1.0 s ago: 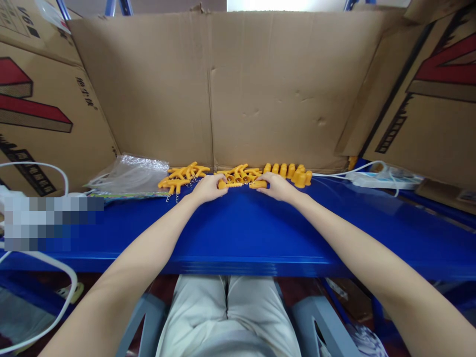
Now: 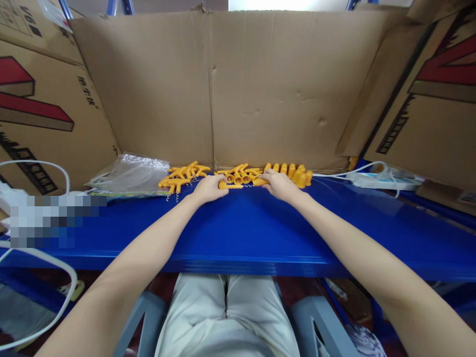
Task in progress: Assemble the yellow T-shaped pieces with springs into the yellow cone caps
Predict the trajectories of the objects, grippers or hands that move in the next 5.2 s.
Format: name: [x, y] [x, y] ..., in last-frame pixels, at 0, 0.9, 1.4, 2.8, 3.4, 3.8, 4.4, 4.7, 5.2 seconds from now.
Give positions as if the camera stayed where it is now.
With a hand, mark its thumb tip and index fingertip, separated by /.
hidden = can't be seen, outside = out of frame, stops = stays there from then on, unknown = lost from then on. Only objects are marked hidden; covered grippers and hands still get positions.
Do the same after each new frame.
yellow cone cap: [260, 181] [244, 180] [246, 182] stops
right hand: [262, 186]/[255, 179] [245, 185]/[239, 172] [248, 169]/[252, 191] [246, 175]/[251, 188] [245, 189]/[250, 186] [245, 184]/[251, 188] [245, 178]/[250, 188] stops

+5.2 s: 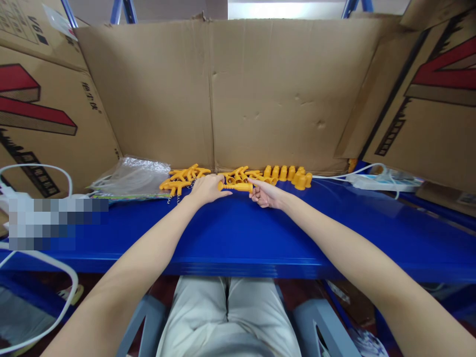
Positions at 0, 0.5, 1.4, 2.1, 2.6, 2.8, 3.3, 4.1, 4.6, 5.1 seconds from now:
yellow T-shaped piece with metal spiral: [225, 186] [225, 186] [254, 155] [250, 170] hidden hidden hidden hidden hidden hidden
yellow cone cap: [244, 186] [243, 186] [272, 153] [261, 174] hidden hidden hidden hidden hidden hidden
left hand: [231, 192]/[223, 184] [229, 192]/[222, 185] [228, 194]/[229, 184] [229, 195]/[229, 190] stops
right hand: [247, 177]/[250, 193] [247, 182]/[245, 185] [268, 157]/[269, 152] [258, 176]/[256, 173] [248, 176]/[252, 166] [254, 170]/[257, 161] [273, 159]/[274, 151] [268, 166]/[266, 171] [267, 166]/[266, 170] [275, 163]/[271, 164]

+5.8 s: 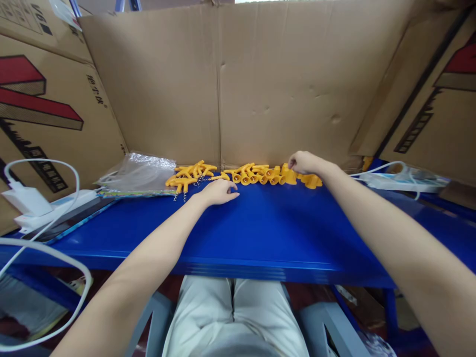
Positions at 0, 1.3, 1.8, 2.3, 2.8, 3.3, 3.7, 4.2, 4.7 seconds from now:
yellow T-shaped piece with metal spiral: hidden [187, 178] [182, 178] [201, 167] [224, 181] [227, 186] [227, 186] stops
yellow cone cap: hidden [290, 183] [290, 183] [286, 183] [256, 189] [257, 191] [257, 189] stops
left hand: [237, 195]/[236, 191] [194, 184]/[195, 177] [192, 181]/[193, 177] [200, 164]/[199, 166] [223, 175]/[221, 176] [224, 178]/[222, 178] [223, 179]/[221, 179] [234, 193]/[234, 190] [232, 191]/[232, 188]
right hand: [297, 171]/[287, 170] [289, 181]/[285, 176] [287, 183]/[287, 174] [280, 188]/[280, 182] [257, 194]/[251, 189] [259, 194]/[252, 190] [257, 194]/[249, 187] [257, 193]/[250, 181] [259, 180]/[264, 193]

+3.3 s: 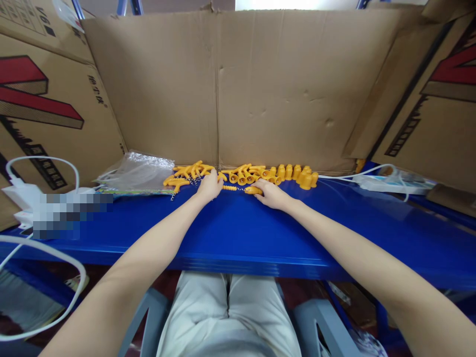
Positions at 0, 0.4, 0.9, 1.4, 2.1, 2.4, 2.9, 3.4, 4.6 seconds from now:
left hand: [221, 178]/[219, 178] [221, 179]/[219, 179] [231, 193]/[231, 190] [229, 191]/[229, 188] [229, 192]/[230, 189] [230, 191]/[229, 187] [229, 190]/[229, 187] [235, 190]/[229, 185] [240, 191]/[230, 187]
right hand: [256, 194]/[248, 190] [253, 193]/[246, 187] [253, 193]/[247, 181] [255, 180]/[260, 192] [254, 179]/[258, 196] [254, 178]/[255, 192] [252, 184]/[259, 190] [253, 177]/[257, 190] [252, 189]/[250, 186]

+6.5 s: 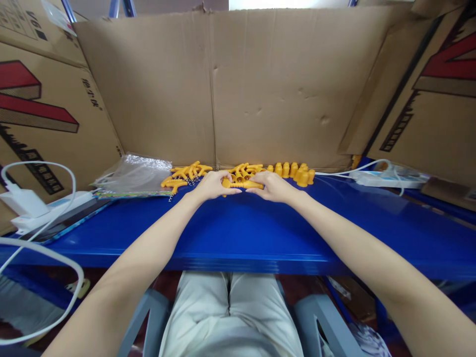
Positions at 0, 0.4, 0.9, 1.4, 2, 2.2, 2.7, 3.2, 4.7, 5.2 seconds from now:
yellow T-shaped piece with metal spiral: [229, 183] [230, 184] [225, 182] [226, 183] [243, 159] [249, 153] hidden hidden hidden hidden
yellow cone cap: [254, 184] [255, 185] [249, 183] [249, 183] [264, 162] [266, 156] hidden hidden hidden hidden
left hand: [241, 191]/[229, 184] [241, 192]/[231, 182] [236, 190]/[226, 181] [236, 190]/[226, 182] [234, 188]/[234, 173] [233, 188]/[233, 186] [234, 190]/[233, 191] [233, 190]/[233, 191] [234, 190]/[233, 192] [230, 188]/[230, 188]
right hand: [245, 190]/[253, 191] [245, 189]/[254, 194] [249, 192]/[242, 176] [250, 190]/[243, 179] [263, 168]/[259, 159] [266, 160]/[263, 153] [252, 173]/[254, 169] [251, 172]/[254, 171] [281, 163]/[276, 159] [278, 190]/[276, 186]

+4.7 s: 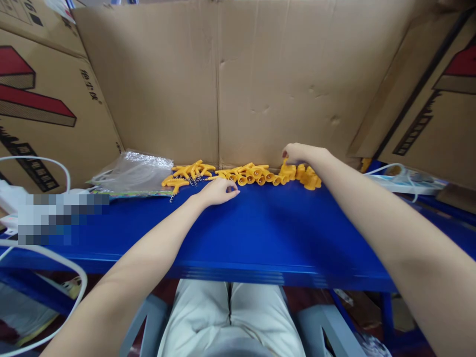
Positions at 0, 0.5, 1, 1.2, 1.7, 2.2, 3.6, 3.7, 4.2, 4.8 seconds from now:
yellow T-shaped piece with metal spiral: [176, 183] [176, 183] [174, 182] [173, 180] [174, 180] hidden [232, 175] [234, 180] [231, 184] [229, 185]
yellow cone cap: hidden [287, 188] [284, 188] [283, 187] [282, 186] [282, 187] [258, 183] [260, 184] [257, 185] [255, 186]
left hand: [238, 192]/[237, 194] [233, 189]/[233, 189] [194, 188]/[194, 180] [193, 185]/[192, 177] [188, 185]/[188, 179] unknown
right hand: [287, 164]/[282, 159] [283, 192]/[281, 188] [279, 192]/[281, 189] [279, 192]/[279, 188] [276, 193]/[278, 187] [276, 193]/[279, 189] [253, 188]/[250, 184] [257, 187]/[253, 182] [254, 191]/[248, 180] [256, 180]/[265, 193]

